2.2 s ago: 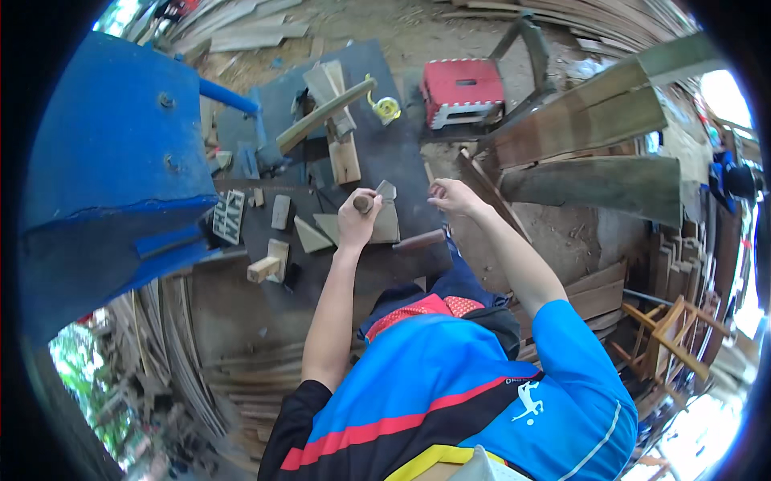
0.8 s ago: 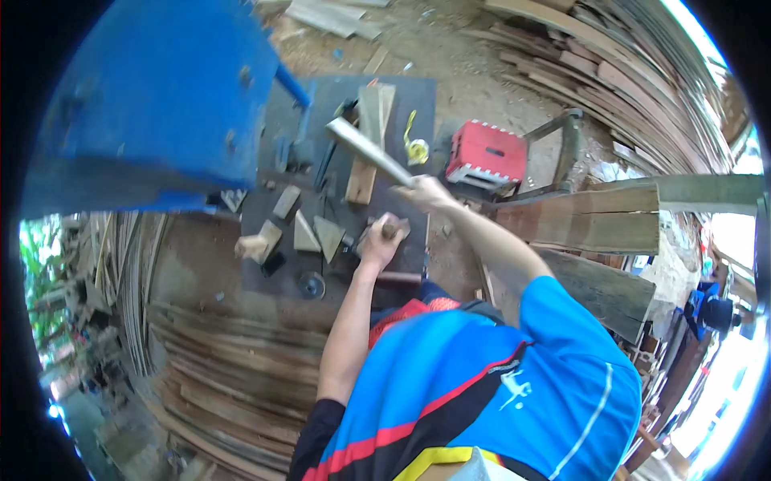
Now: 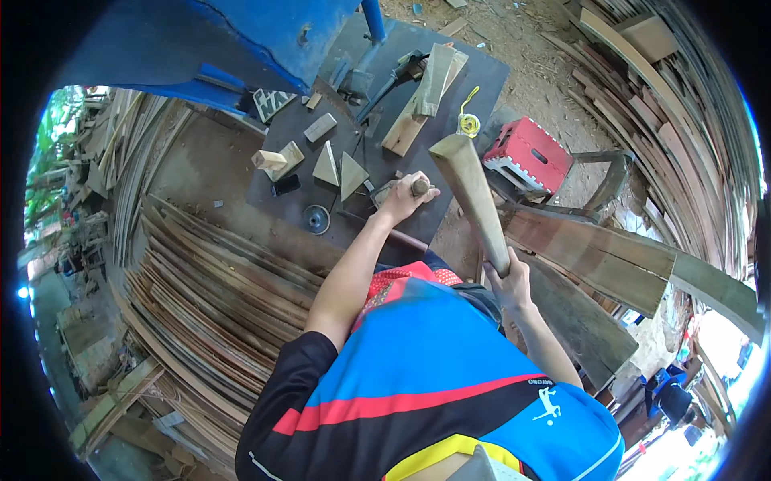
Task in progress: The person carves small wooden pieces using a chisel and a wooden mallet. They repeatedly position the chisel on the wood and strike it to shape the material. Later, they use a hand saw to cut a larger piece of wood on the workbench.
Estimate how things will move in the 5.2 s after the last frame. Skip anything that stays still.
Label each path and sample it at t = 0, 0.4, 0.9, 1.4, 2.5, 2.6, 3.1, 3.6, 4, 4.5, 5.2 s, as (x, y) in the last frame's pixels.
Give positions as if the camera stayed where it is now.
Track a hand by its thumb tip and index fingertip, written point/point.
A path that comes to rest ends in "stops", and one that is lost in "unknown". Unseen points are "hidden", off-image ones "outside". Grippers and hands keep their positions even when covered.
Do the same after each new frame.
long wooden club mallet: (475, 198) (463, 210) (487, 183) (442, 111) (401, 130) (390, 128) stops
left hand: (437, 193)/(423, 189) (429, 195)/(422, 190) (442, 190)/(431, 187) (436, 183)/(422, 179) (408, 215)/(393, 206) (416, 213)/(392, 201) (444, 201)/(392, 186) (435, 202)/(390, 188) (430, 199)/(390, 190) (444, 195)/(393, 185) (445, 197)/(394, 185)
right hand: (483, 263)/(494, 258) (476, 263)/(489, 260) (497, 240)/(502, 244) (474, 146)/(486, 149) (427, 151)/(427, 136) (422, 160)/(420, 147) (418, 197)/(417, 194) (418, 201)/(417, 198) (417, 210)/(420, 198) (436, 186)/(427, 183) (430, 178)/(425, 176)

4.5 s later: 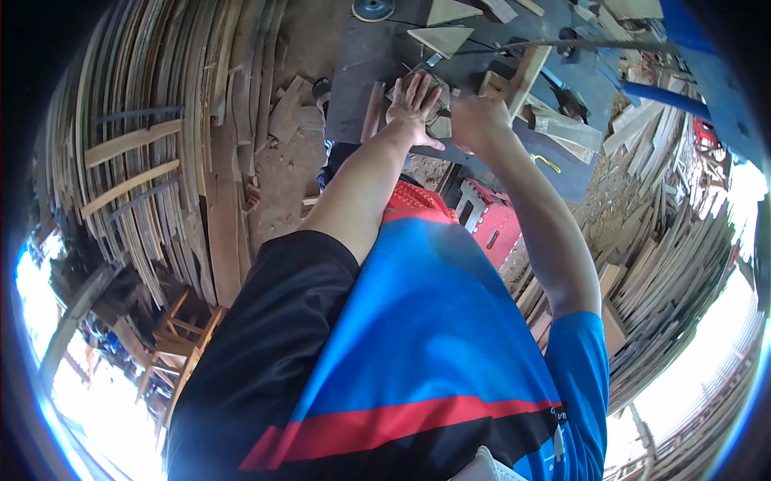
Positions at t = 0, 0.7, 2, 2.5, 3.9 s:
chisel with brown wooden handle: (451, 113) (455, 111) (461, 85) (455, 136) (465, 117)
left hand: (440, 148)/(438, 88) (437, 149)/(439, 89) (431, 147)/(435, 89) (434, 155)/(437, 105) (449, 107)/(444, 87)
right hand: (469, 141)/(467, 129) (478, 133)/(477, 126) (452, 77)/(463, 87) (471, 138)/(473, 131) (472, 114)/(486, 126)

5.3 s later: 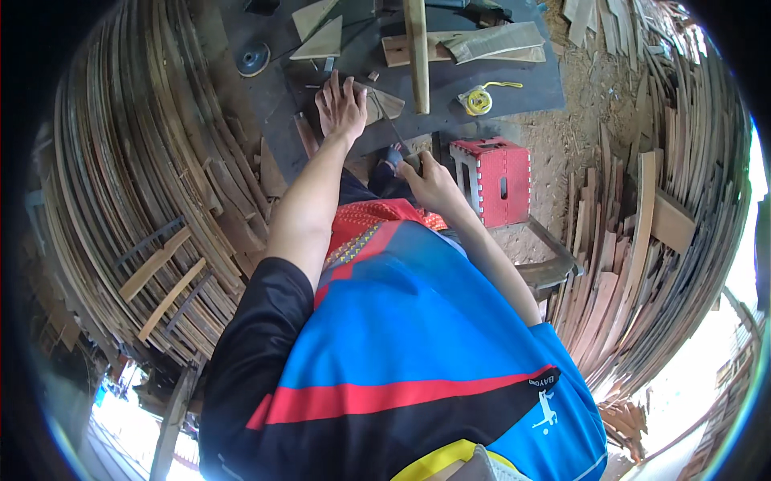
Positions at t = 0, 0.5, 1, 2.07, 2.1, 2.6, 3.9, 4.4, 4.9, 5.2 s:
long wooden club mallet: (418, 51) (418, 51) (418, 51) (412, 25) (416, 26) (441, 70) (454, 132) (471, 139) (438, 134) (436, 133)
chisel with brown wooden handle: (402, 147) (397, 133) hidden (366, 88) (369, 85) (377, 93) (398, 101) (402, 107) (393, 110) (389, 110)
flat notched wooden workpiece: (375, 105) (362, 104) (360, 101) (340, 113) stops
left hand: (363, 92)/(348, 75) (350, 116)/(342, 100) (362, 128)/(349, 97) (397, 85)/(386, 90) (397, 85)/(386, 89) (399, 94)/(385, 94) (410, 102)/(402, 96) (406, 113)/(402, 102) stops
right hand: (402, 164)/(416, 172) (399, 147)/(417, 151) (382, 123)/(385, 126) (406, 68)/(435, 65) (398, 71)/(427, 67) (436, 135)/(441, 134) (451, 179)/(456, 170) stops

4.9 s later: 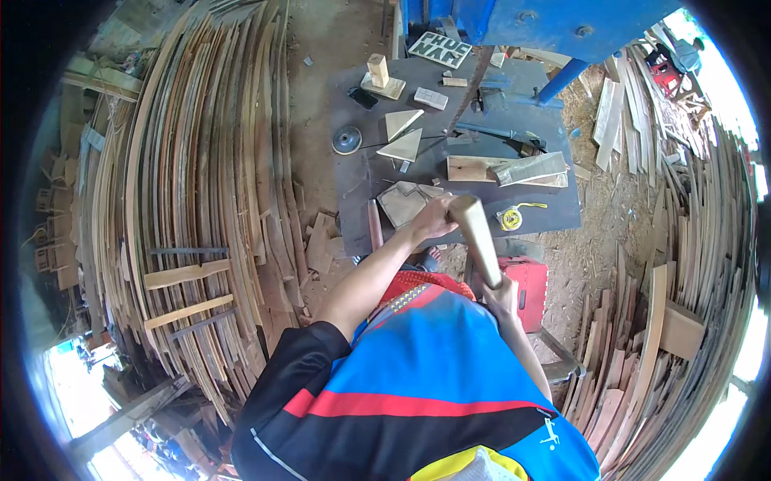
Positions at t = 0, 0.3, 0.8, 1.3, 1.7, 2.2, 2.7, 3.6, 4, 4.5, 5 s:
long wooden club mallet: (478, 240) (477, 240) (509, 246) (494, 234) (479, 242) (480, 241) (476, 234) (483, 201) (485, 203) (485, 202) (453, 172)
chisel with brown wooden handle: (448, 215) (446, 214) (449, 213) (437, 192) (436, 163) (457, 190) (455, 202) stops
left hand: (462, 217)/(457, 210) (458, 218)/(454, 210) (452, 217)/(450, 208) (449, 194)/(443, 194) (449, 172)/(443, 172) (468, 201)/(457, 195) (449, 216)/(442, 191) (366, 225)/(355, 220) (379, 227)/(369, 217) stops
right hand: (483, 279)/(488, 276) (485, 277)/(490, 276) (488, 275)/(493, 268) (493, 278)/(498, 279) (481, 281)/(488, 285) (481, 280)/(489, 284) (478, 272)/(484, 280) (482, 239)/(489, 253) (478, 242)/(485, 259) (492, 244)/(498, 248) (469, 204)/(482, 202)

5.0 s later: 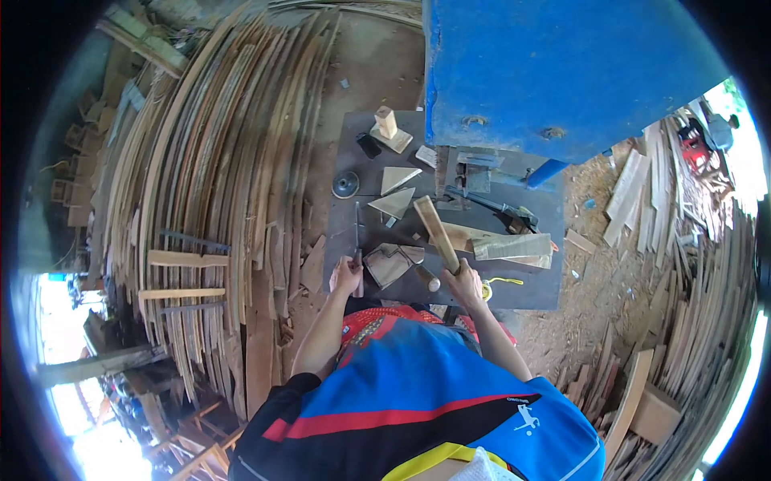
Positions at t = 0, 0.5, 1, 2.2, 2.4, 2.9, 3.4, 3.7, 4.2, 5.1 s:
chisel with brown wooden handle: (422, 273) (422, 273) (422, 273) (425, 272) (424, 274) (428, 285) (433, 287) (437, 289) (431, 286) (414, 287)
flat notched wooden workpiece: (390, 263) (390, 263) (390, 263) (390, 263) (390, 263) (390, 263) (390, 263) (390, 263) (390, 255) (345, 259)
left hand: (361, 267)/(350, 259) (358, 252)/(351, 246) (385, 255)/(379, 241) (405, 291)/(412, 250) unknown
right hand: (444, 270)/(458, 269) (445, 258)/(461, 259) (456, 252)/(463, 246) (430, 279)/(436, 275) (426, 284)/(434, 277) (427, 296)/(436, 281) (428, 295)/(447, 294) (434, 300)/(451, 297) (440, 305)/(452, 288) (431, 306)/(445, 297)

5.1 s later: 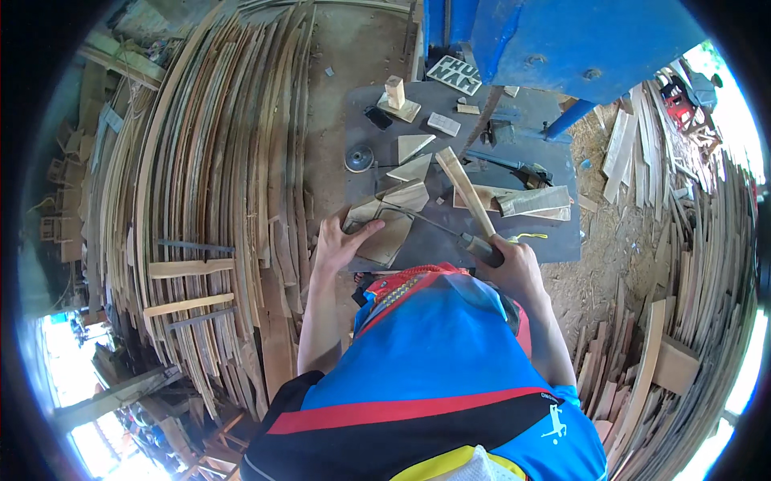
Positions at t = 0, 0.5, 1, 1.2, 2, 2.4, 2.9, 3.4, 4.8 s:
chisel with brown wooden handle: (465, 239) (480, 239) (489, 228) (489, 230) (478, 238) (481, 241) (472, 235) (458, 230) (470, 221)
flat notched wooden workpiece: (387, 221) (360, 211) (376, 197) (385, 199) (409, 213) (428, 223) (420, 230) (424, 229) (429, 226)
left hand: (382, 224)/(356, 211) (343, 210)/(349, 198) (365, 196)/(362, 191) (372, 199)/(369, 191) (407, 210)/(392, 209) (419, 233)/(415, 219) (414, 235)/(417, 222) (416, 235)/(419, 222) (422, 232)/(418, 220)
right hand: (480, 259)/(491, 249) (480, 253)/(492, 244) (492, 247)/(506, 244) (497, 248)/(507, 244) (484, 255)/(499, 259) (491, 258)/(497, 250) (480, 250)/(483, 232) (467, 239)/(470, 232) (467, 218)/(471, 219)

